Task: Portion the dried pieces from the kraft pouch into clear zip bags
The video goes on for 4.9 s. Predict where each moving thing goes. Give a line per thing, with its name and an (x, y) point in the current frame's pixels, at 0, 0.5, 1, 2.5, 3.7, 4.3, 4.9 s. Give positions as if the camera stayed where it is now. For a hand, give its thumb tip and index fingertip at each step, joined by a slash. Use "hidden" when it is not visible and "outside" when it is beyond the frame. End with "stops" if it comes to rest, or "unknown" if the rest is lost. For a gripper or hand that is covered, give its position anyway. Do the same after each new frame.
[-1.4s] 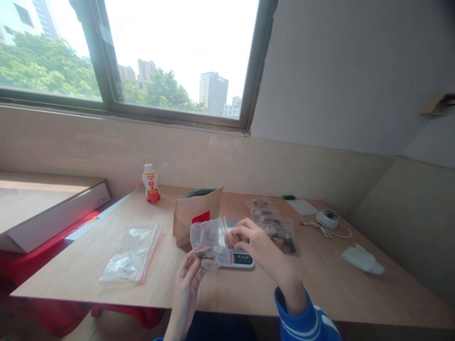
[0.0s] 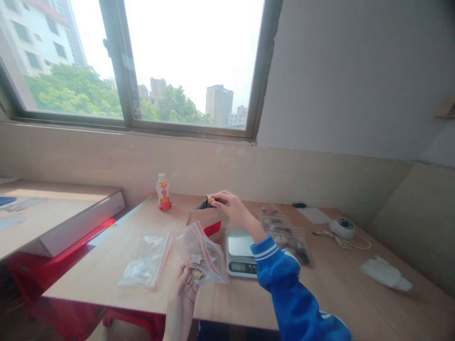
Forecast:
clear zip bag with red seal: (202, 255) (203, 255) (212, 250) (221, 255) (217, 258) (208, 253) (212, 252)
pinch of dark and tan dried pieces: (197, 275) (198, 273) (206, 267) (222, 256) (229, 253) (210, 197) hidden
left hand: (191, 269)/(191, 260) (191, 270)/(192, 260) (202, 270)/(201, 255) (217, 268)/(213, 263) (215, 267)/(212, 266) (202, 267)/(197, 264) (206, 264)/(204, 260)
right hand: (213, 203)/(208, 199) (213, 206)/(208, 193) (213, 204)/(216, 201) (220, 266)/(215, 250) (221, 258)/(219, 253) (205, 199)/(203, 191) (220, 204)/(216, 195)

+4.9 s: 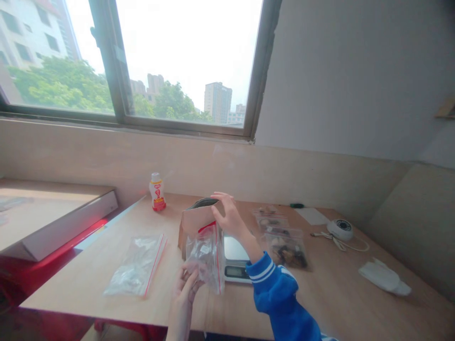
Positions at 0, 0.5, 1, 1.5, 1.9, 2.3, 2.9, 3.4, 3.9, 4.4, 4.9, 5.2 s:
clear zip bag with red seal: (205, 258) (215, 258) (222, 303) (236, 273) (158, 262) (144, 259) stops
clear zip bag with red seal: (287, 251) (287, 251) (287, 251) (287, 251) (287, 251) (287, 251) (289, 252) (273, 272) (247, 310) (232, 287) (227, 274) (232, 279)
left hand: (199, 272)/(197, 266) (210, 277)/(204, 265) (204, 269)/(209, 262) (234, 295)/(235, 283) (150, 280)/(149, 268) unknown
right hand: (214, 206)/(211, 197) (223, 261)/(222, 255) (229, 293)/(227, 291) (251, 271)/(246, 270) (275, 273)/(265, 272) (288, 278)/(282, 277) (306, 252)/(306, 256) (301, 284)/(295, 280) (265, 338)/(256, 340) (247, 306)/(246, 295) (247, 290)/(247, 283) (251, 295)/(248, 302)

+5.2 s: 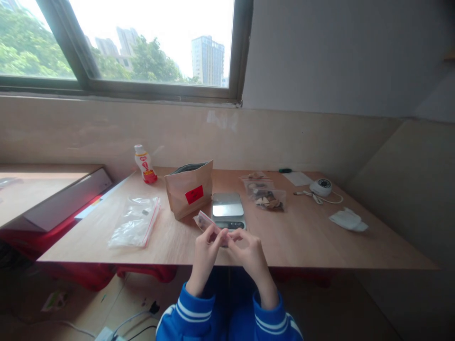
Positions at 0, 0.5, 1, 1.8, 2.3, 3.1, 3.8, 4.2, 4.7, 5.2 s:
clear zip bag with red seal: (211, 227) (248, 233) (231, 234) (225, 235) (215, 232) (197, 228) (197, 223) (196, 220) (193, 228) (192, 222)
pinch of pale dried slices: hidden hidden hidden (231, 231) (220, 226) (199, 145) hidden hidden hidden hidden
left hand: (227, 231)/(224, 241) (232, 241)/(234, 253) (218, 231)/(225, 221) (217, 233)/(225, 237) (203, 225)/(214, 219) (187, 223)/(196, 218) unknown
right hand: (227, 237)/(226, 243) (272, 222)/(272, 228) (252, 223)/(254, 220) (222, 237)/(225, 219) (225, 232)/(225, 229) (202, 150)/(204, 149) (200, 175)/(191, 175) (210, 217)/(198, 210) (194, 230)/(190, 222) (205, 219)/(205, 221)

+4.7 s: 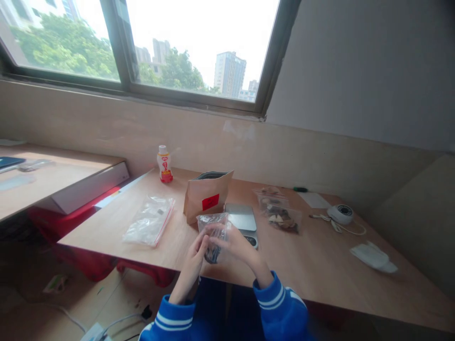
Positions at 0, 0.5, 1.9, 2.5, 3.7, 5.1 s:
clear zip bag with red seal: (213, 237) (213, 230) (211, 225) (206, 228) (212, 226) (200, 224)
pinch of dark dried pieces: hidden (217, 238) (234, 189) (209, 176) hidden hidden
pinch of brown dried pieces: hidden hidden hidden hidden (220, 227) (213, 172)
black dried slice: hidden hidden (205, 248) (198, 249) (211, 247) (195, 242)
left hand: (210, 236)/(213, 229) (210, 243)/(210, 227) (204, 234)/(205, 223) (198, 234)/(201, 225) (211, 240)/(210, 225) (193, 235)/(195, 227)
right hand: (211, 238)/(207, 229) (222, 228)/(221, 230) (232, 187)/(232, 186) (212, 175)/(206, 175) (220, 228)/(220, 223) (215, 172)/(212, 164)

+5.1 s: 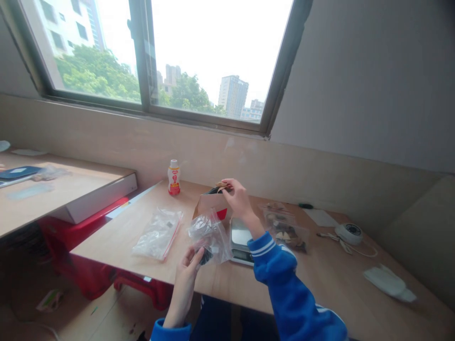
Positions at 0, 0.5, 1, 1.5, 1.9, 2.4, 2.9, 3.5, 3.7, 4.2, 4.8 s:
clear zip bag with red seal: (210, 238) (215, 240) (217, 241) (215, 232) (220, 236) (199, 232) (219, 241) (236, 251) (233, 257) (156, 231) (169, 227)
black dried slice: (205, 257) (210, 258) (211, 260) (212, 251) (216, 247) (225, 186) hidden hidden hidden hidden hidden
left hand: (204, 249)/(205, 241) (210, 249)/(211, 242) (212, 251)/(213, 244) (215, 253)/(211, 236) (214, 252)/(210, 238) (196, 250)/(193, 239) (212, 253)/(210, 242) (216, 261)/(217, 246) (211, 262)/(212, 246) (136, 248)/(137, 235) (159, 246)/(163, 232)
right hand: (226, 187)/(223, 180) (228, 196)/(221, 190) (228, 196)/(222, 200) (228, 233)/(223, 235) (220, 245)/(216, 242) (233, 187)/(228, 183) (225, 238)/(221, 230) (236, 248)/(234, 246) (240, 253)/(237, 249) (269, 255)/(262, 255) (285, 250)/(288, 243)

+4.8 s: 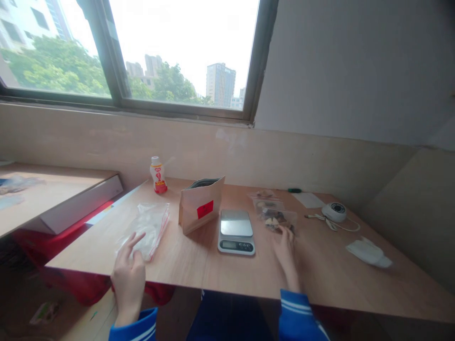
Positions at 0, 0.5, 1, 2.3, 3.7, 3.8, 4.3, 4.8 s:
clear zip bag of dried pieces: (279, 222) (280, 227) (247, 251) (215, 245) (216, 246) (217, 247) (217, 246) (246, 249)
left hand: (139, 249)/(144, 235) (171, 247)/(179, 244) (225, 256)/(226, 248) (221, 254)/(218, 262) (225, 258)/(223, 269) (226, 259)/(224, 269) (226, 259)/(224, 269) (228, 259)/(224, 275)
right hand: (273, 236)/(276, 229) (278, 233)/(278, 235) (257, 244)/(258, 243) (221, 258)/(219, 264) (226, 257)/(224, 267) (229, 257)/(225, 265) (228, 257)/(225, 264) (261, 242)/(261, 250)

